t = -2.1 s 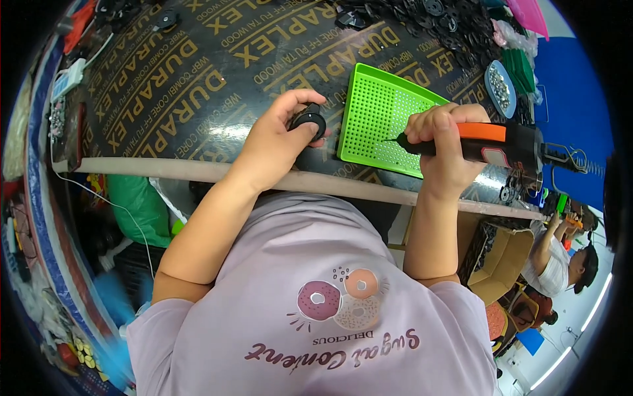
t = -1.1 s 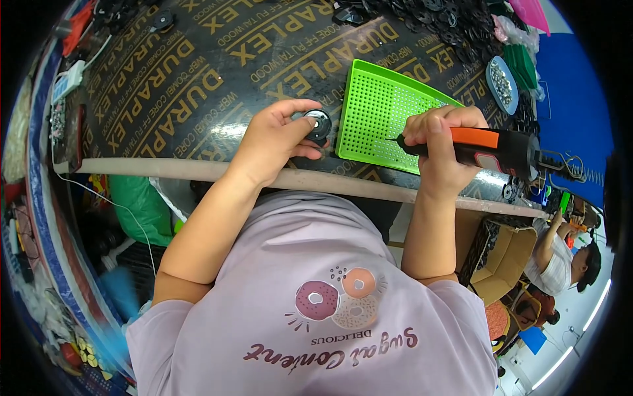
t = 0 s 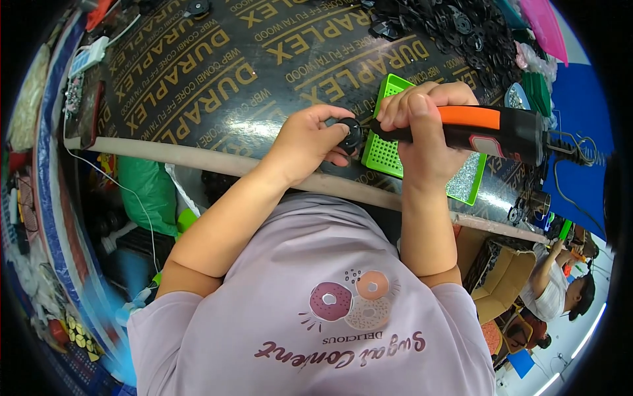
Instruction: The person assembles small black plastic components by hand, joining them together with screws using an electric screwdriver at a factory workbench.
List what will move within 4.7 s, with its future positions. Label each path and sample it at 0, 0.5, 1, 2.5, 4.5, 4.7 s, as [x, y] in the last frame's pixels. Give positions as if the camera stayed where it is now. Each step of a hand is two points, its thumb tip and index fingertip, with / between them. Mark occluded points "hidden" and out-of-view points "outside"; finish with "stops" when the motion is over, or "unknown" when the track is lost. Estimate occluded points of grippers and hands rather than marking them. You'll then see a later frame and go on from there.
black and orange electric screwdriver: [465, 129] [455, 136] [494, 169] [512, 173] [486, 170] [484, 171]
round black plastic component: [347, 134] [348, 136] [305, 189] hidden hidden hidden
round black plastic component: [197, 9] [197, 9] [197, 9] [209, 8] [347, 132] [349, 133]
left hand: [347, 127]/[352, 118] [347, 129]/[351, 120] [299, 194]/[313, 187] [215, 1]/[206, 2] [340, 141]/[346, 114] [342, 140]/[346, 115]
right hand: [398, 94]/[427, 96] [380, 108]/[412, 107] [452, 142]/[472, 146] [500, 147]/[496, 149] [431, 140]/[455, 143] [429, 142]/[455, 145]

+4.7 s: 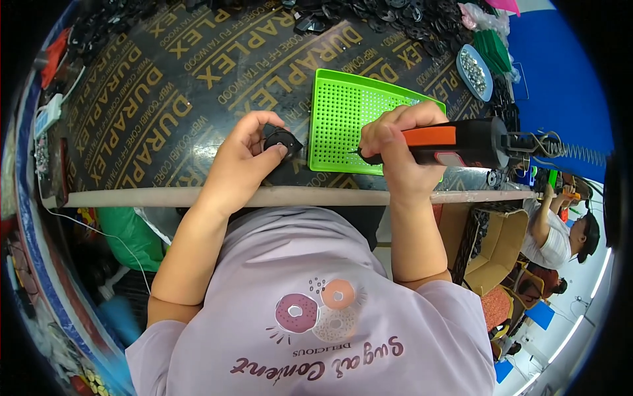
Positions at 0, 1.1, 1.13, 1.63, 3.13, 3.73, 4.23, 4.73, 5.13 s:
black and orange electric screwdriver: [435, 144] [408, 140] [407, 141] [391, 131] [461, 149] [440, 150] [441, 151] [437, 146] [393, 134]
round black plastic component: [281, 142] [280, 143] [279, 143] [276, 141] [251, 124] [284, 149] [283, 146] [282, 146] [279, 150]
left hand: [284, 148]/[282, 123] [294, 143]/[298, 136] [294, 142]/[298, 136] [294, 139]/[293, 143] [264, 126]/[263, 110] [291, 144]/[295, 134] [288, 144]/[293, 132] [293, 145]/[298, 135] [296, 145]/[304, 138]
right hand: [365, 129]/[395, 124] [323, 122]/[361, 108] [320, 122]/[359, 108] [305, 118]/[346, 102] [397, 129]/[422, 123] [376, 134]/[402, 134] [379, 135]/[404, 131] [369, 119]/[397, 112] [310, 119]/[345, 108]

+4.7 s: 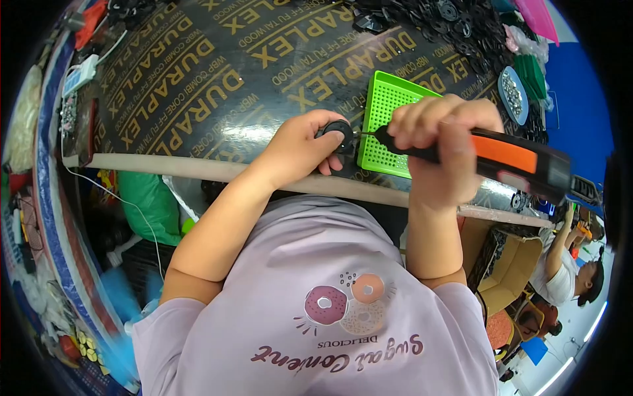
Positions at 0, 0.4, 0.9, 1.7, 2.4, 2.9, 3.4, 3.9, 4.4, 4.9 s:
black and orange electric screwdriver: [490, 158] [453, 141] [441, 125] [399, 158] [381, 122] [446, 117] [479, 99] [506, 121] [505, 121] [494, 161]
left hand: [340, 137]/[345, 128] [343, 137]/[350, 132] [344, 135]/[350, 130] [219, 194]/[222, 186] [368, 123]/[371, 106] [441, 133]/[440, 122] [477, 100]/[470, 102] [472, 124]/[472, 123] [469, 129]/[484, 124] [461, 159]/[474, 161]
right hand: [436, 123]/[458, 122] [378, 113]/[411, 109] [366, 98]/[400, 96] [327, 177]/[351, 160] [371, 180]/[389, 138] [461, 159]/[481, 144] [488, 142]/[511, 131] [501, 148]/[515, 134] [494, 145]/[511, 132] [480, 184]/[496, 166]

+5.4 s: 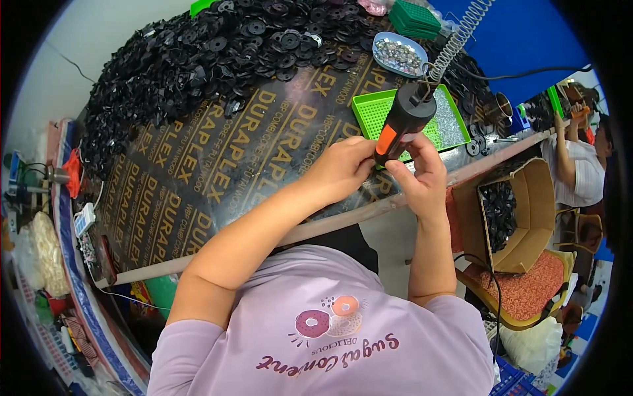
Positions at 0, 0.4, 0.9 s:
black and orange electric screwdriver: [403, 121] [389, 119] [388, 115]
right hand: [389, 163]/[397, 135] [398, 163]/[411, 134] [389, 169]/[389, 161]

